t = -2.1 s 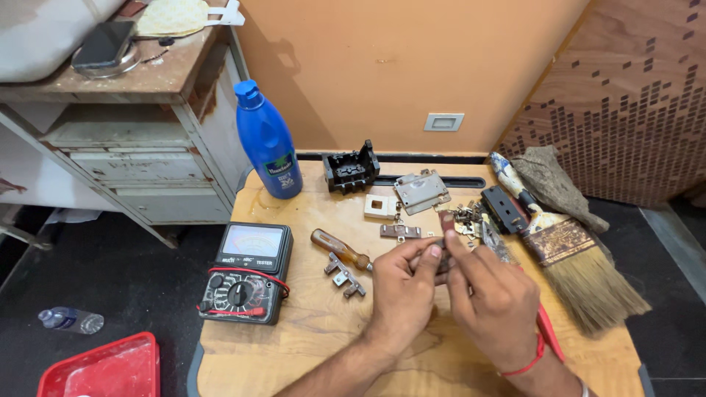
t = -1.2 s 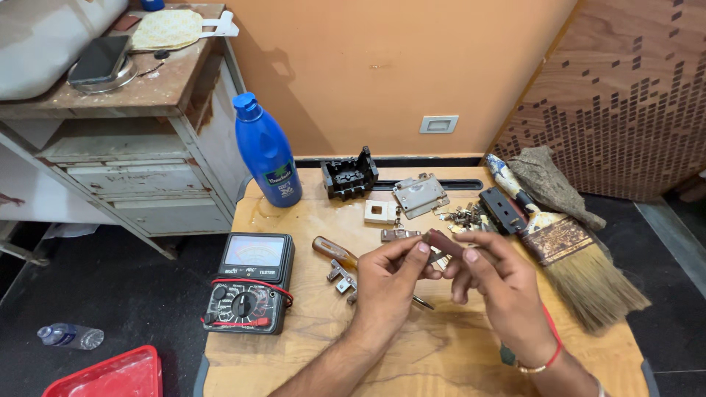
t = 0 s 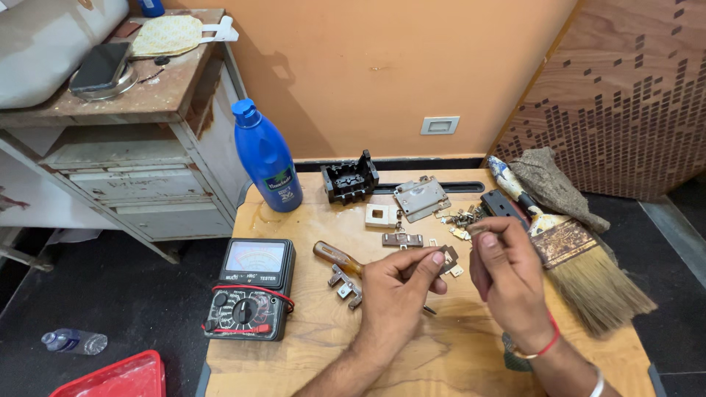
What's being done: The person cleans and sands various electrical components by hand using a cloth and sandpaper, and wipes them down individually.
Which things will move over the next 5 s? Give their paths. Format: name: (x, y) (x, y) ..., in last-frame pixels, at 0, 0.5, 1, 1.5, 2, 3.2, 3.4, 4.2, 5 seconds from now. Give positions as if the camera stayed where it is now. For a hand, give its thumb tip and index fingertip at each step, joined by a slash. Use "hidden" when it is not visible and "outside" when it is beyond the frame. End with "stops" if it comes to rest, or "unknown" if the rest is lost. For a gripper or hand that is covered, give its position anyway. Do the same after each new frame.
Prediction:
folded reddish-brown sandpaper strip: (482, 256) (459, 250) (450, 257) (448, 266) (445, 272) (456, 255) (450, 253) hidden hidden
small dark metal plate with square hole: (446, 259) (448, 254) (445, 254) (442, 253) (441, 246) (450, 261) (445, 258) (442, 256) (439, 256)
left hand: (439, 259)/(445, 255) (444, 262)/(450, 248) (444, 263)/(447, 247) (443, 262)/(451, 249) (443, 258)/(451, 246) (441, 263)/(450, 248) (440, 261)/(448, 241) (439, 266)/(451, 248) (440, 268)/(449, 251)
right hand: (488, 235)/(474, 232) (472, 234)/(465, 224) (462, 236)/(460, 223) stops

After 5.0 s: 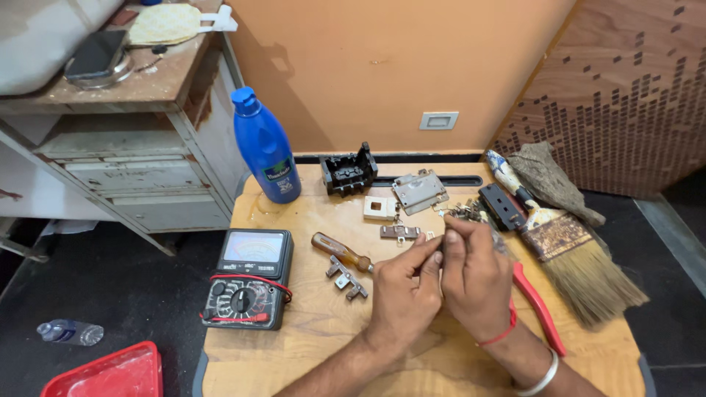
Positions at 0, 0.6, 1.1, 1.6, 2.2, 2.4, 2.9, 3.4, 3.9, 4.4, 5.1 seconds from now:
folded reddish-brown sandpaper strip: hidden (445, 244) (442, 252) (444, 252) (441, 256) (446, 243) (447, 240) (464, 246) (461, 249) (445, 249) (443, 244)
left hand: (436, 257)/(446, 240) (424, 249)/(430, 237) (427, 246)/(439, 242) (424, 249)/(422, 227) (423, 246)/(431, 237) (430, 255)/(437, 243) (429, 250)/(434, 238) (423, 243)/(430, 232) (432, 241)/(437, 230) (428, 235)/(434, 226) (433, 245)/(441, 236)
right hand: (458, 225)/(458, 215) (456, 231)/(445, 220) (451, 230)/(447, 222) (453, 232)/(447, 224) (448, 237)/(447, 228) (453, 229)/(452, 221) (456, 225)/(453, 217) (472, 221)/(460, 214) (468, 232)/(458, 218) (448, 238)/(437, 222) (446, 231)/(439, 250)

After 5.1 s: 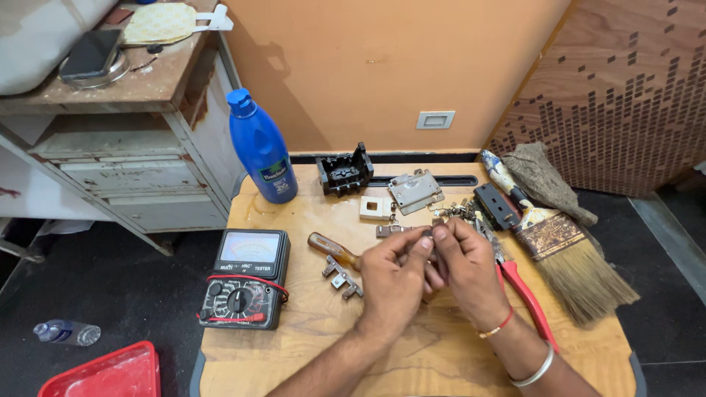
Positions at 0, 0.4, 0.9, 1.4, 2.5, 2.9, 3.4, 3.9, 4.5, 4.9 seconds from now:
folded reddish-brown sandpaper strip: (439, 243) (445, 250) (452, 230) (444, 251) (440, 241) hidden hidden hidden (473, 248) (466, 265)
small dark metal plate with square hole: (431, 240) (434, 245) (446, 252) (431, 250) (437, 245) (440, 249) (443, 254) (447, 259) (434, 240) (437, 231)
left hand: (429, 244)/(437, 235) (430, 244)/(437, 236) (436, 253)/(442, 242) (425, 244)/(432, 237) (438, 248)/(444, 250) (435, 251)/(443, 253) (438, 251)/(443, 252) (439, 255)/(445, 254) (416, 243)/(422, 243) (427, 249)/(430, 248)
right hand: (442, 230)/(435, 249) (442, 235)/(439, 251) (460, 215)/(453, 237) (447, 239)/(452, 248) (452, 234)/(449, 219) (448, 231)/(443, 218) (451, 224)/(447, 211) (453, 221)/(448, 210) (476, 221)/(467, 212) (457, 231)/(450, 239)

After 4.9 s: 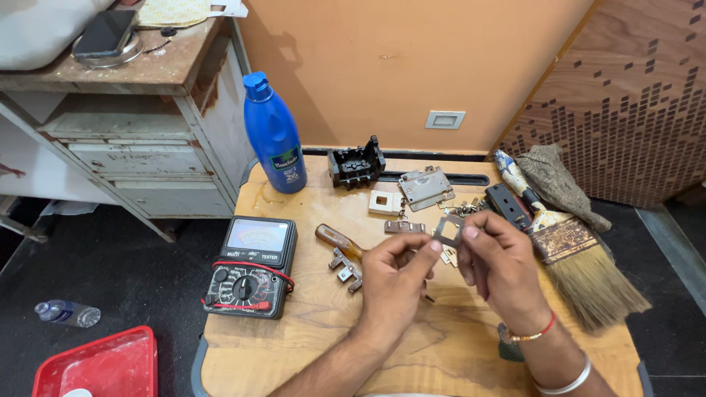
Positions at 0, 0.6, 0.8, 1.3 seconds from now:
folded reddish-brown sandpaper strip: (477, 265) (495, 255) (502, 251) (471, 255)
small dark metal plate with square hole: (449, 229) (454, 263) (446, 249) (449, 249)
right hand: (469, 230)/(462, 238) (466, 242)/(465, 253) (502, 214)/(473, 221) (477, 232)/(467, 210)

